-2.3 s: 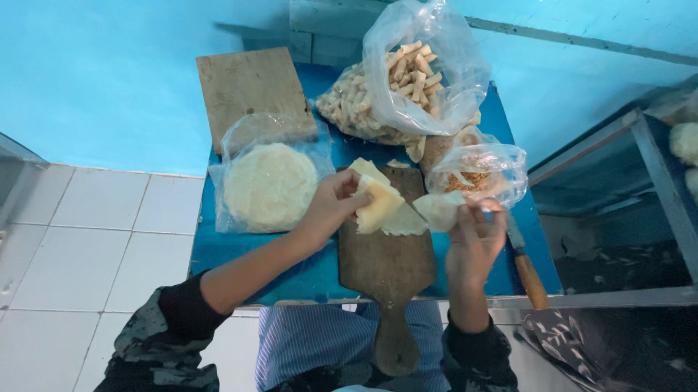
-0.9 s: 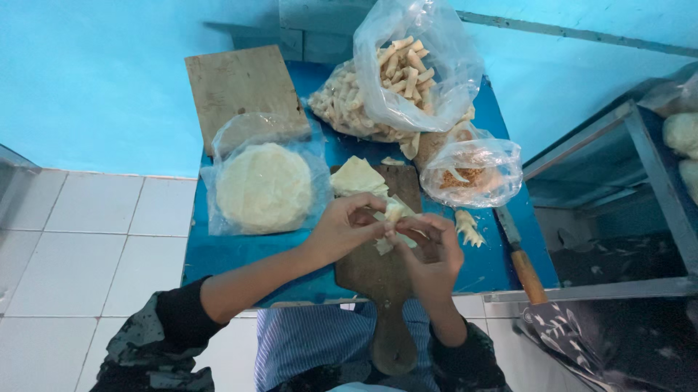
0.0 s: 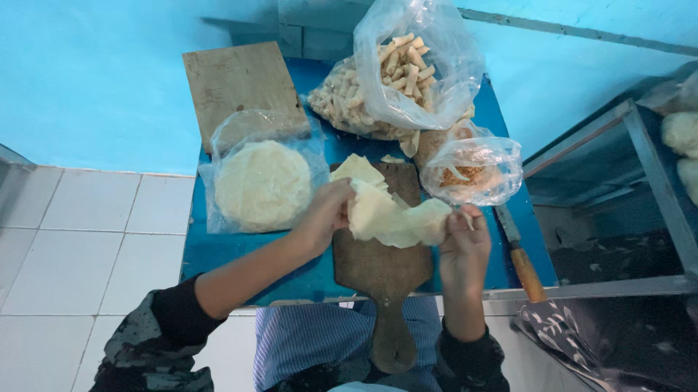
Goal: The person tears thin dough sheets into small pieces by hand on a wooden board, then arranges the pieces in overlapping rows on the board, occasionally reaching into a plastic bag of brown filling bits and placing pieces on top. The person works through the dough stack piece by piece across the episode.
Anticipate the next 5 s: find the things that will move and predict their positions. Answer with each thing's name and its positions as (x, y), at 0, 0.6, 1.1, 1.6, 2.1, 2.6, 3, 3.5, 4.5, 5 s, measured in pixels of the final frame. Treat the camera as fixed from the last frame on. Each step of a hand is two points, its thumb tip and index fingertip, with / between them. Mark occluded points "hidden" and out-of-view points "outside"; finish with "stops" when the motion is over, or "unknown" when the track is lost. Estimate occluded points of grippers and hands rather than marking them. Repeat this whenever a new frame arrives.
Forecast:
small stack of dough wrappers: (369, 209) (360, 193) (388, 220) (392, 228) (383, 225) (365, 200) (365, 201) (389, 226) (392, 239) (391, 241)
thin dough wrapper piece: (423, 221) (398, 228) (400, 236) (400, 236) (400, 236) (400, 236) (400, 236) hidden hidden hidden
thin dough wrapper piece: hidden hidden hidden hidden (411, 232) (402, 244) (405, 246) (398, 260) stops
left hand: (353, 190)/(362, 193) (344, 179)/(356, 178) (384, 218)/(379, 216) (390, 231)/(390, 222) (372, 210)/(380, 205) (351, 187)/(365, 181) (353, 188)/(366, 183) (385, 226)/(381, 222) (389, 235)/(388, 229) (399, 256)/(391, 235)
right hand: (455, 217)/(463, 206) (405, 252)/(410, 243) (395, 249)/(418, 224) (403, 239)/(427, 215) (440, 226)/(447, 213) (408, 263)/(413, 251) (397, 268)/(407, 259) (411, 266)/(438, 245) (419, 250)/(442, 234) (405, 255)/(424, 236)

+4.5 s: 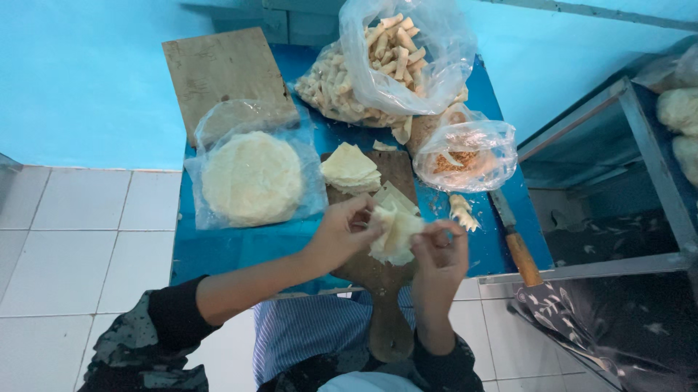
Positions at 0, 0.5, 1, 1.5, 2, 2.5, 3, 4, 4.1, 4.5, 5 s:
small stack of dough wrappers: (387, 228) (386, 230) (383, 221) (361, 193) (369, 202) (391, 230) (370, 204) (367, 198) (367, 198) (372, 205) (395, 238)
thin dough wrapper piece: hidden hidden (415, 230) (401, 242) (397, 246) (397, 246) (397, 246) hidden hidden hidden hidden
thin dough wrapper piece: hidden hidden hidden hidden hidden (410, 228) (398, 250) (397, 255) (396, 255) (395, 263) (392, 270)
left hand: (384, 224)/(382, 218) (394, 245)/(386, 224) (375, 212)/(377, 207) (349, 180)/(355, 177) (360, 193)/(362, 190) (388, 235)/(381, 234) (362, 191)/(364, 194) (360, 188)/(363, 188) (360, 188)/(363, 189) (363, 194)/(368, 195) (389, 245)/(393, 233)
right hand: (414, 238)/(437, 221) (401, 243)/(419, 223) (434, 236)/(445, 219) (398, 266)/(404, 255) (389, 278)/(402, 258) (412, 238)/(432, 220) (406, 266)/(414, 255) (400, 279)/(400, 264) (399, 282)/(399, 267) (399, 292)/(402, 271) (402, 249)/(429, 230)

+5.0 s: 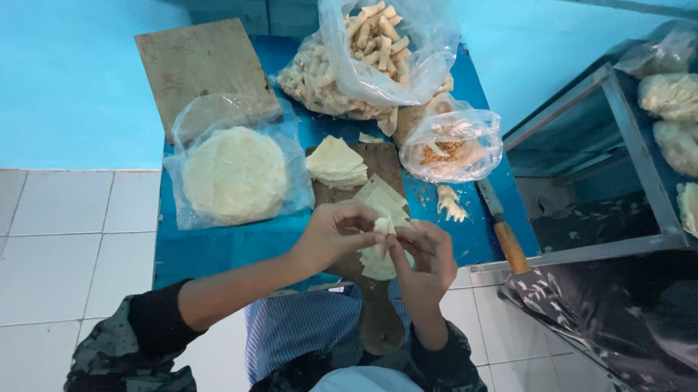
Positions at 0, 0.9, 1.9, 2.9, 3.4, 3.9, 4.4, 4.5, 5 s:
small stack of dough wrappers: (383, 231) (332, 152) (322, 159) stops
left hand: (377, 238)/(381, 226) (322, 141)/(317, 134) (350, 207)/(349, 194) outside (395, 328)/(397, 313) (372, 295)/(375, 283) (373, 297)/(377, 286) (372, 298)/(376, 287) (375, 259)/(379, 249)
right hand: (390, 242)/(416, 222) (384, 283)/(386, 271) (411, 282)/(420, 265) outside (393, 244)/(390, 218) (385, 241)/(375, 215) (390, 233)/(376, 211) (395, 234)/(386, 214) (409, 250)/(417, 238)

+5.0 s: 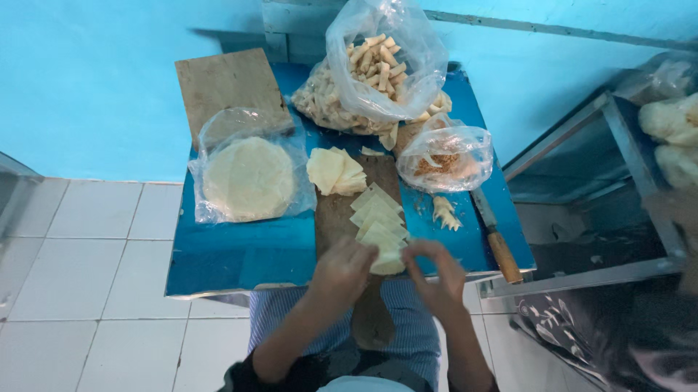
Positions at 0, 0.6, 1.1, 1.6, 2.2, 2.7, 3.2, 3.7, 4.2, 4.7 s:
left hand: (371, 261)/(374, 252) (362, 282)/(366, 268) (368, 276)/(372, 262) (362, 284)/(367, 275) (373, 295)/(368, 278) stops
right hand: (404, 256)/(411, 243) (399, 278)/(398, 268) (403, 267)/(406, 258) (403, 276)/(406, 266) (460, 249)/(447, 223) (421, 268)/(400, 249) (409, 271)/(385, 254) (408, 261)/(385, 241) (402, 257)/(382, 233) (461, 244)/(443, 214)

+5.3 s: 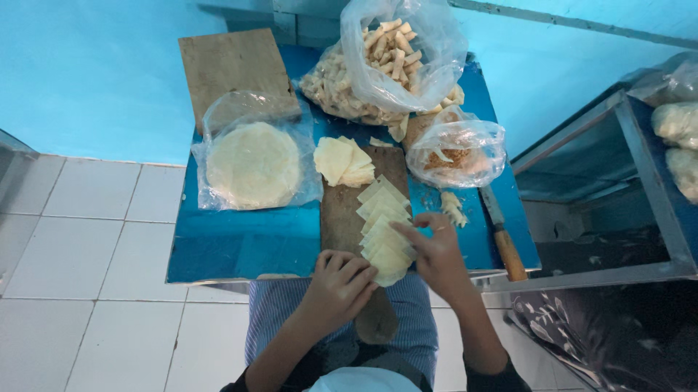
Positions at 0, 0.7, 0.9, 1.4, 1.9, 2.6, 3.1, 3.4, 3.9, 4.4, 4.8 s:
white plastic spoon: hidden hidden hidden hidden hidden hidden hidden hidden hidden (456, 155) (471, 154)
right hand: (421, 247)/(399, 224) (409, 240)/(387, 215) (409, 235)/(388, 213) (444, 224)/(421, 204) (458, 230)/(443, 210) (412, 221)/(392, 200) (411, 210)/(388, 183) (405, 205)/(385, 173) (407, 201)/(392, 180) (453, 152)/(455, 131) (476, 149)/(492, 128)

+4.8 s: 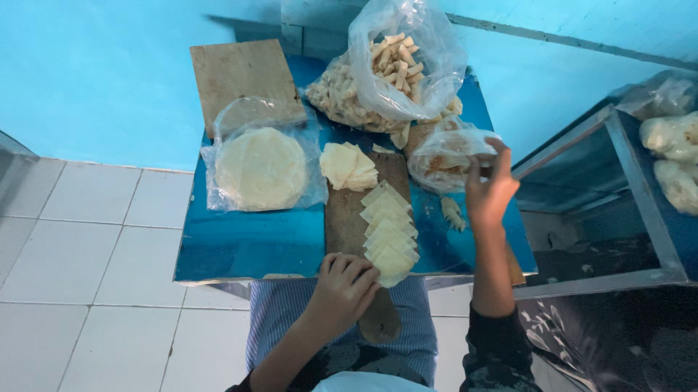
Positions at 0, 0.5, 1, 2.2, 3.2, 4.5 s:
thin dough wrapper piece: (392, 268) (392, 268) (392, 268) (379, 279) stops
white plastic spoon: (469, 163) (487, 170) (425, 249) (391, 278) (473, 177) (473, 177)
left hand: (375, 289)/(375, 274) (377, 287)/(364, 260) (375, 274)/(370, 265) (361, 276)/(351, 258) (364, 278)/(358, 265) (365, 282)/(372, 267)
right hand: (474, 159)/(488, 140) (504, 169)/(525, 157) (452, 243)/(468, 225) (424, 296)/(440, 294) (393, 292)/(408, 280) (381, 295)/(394, 280)

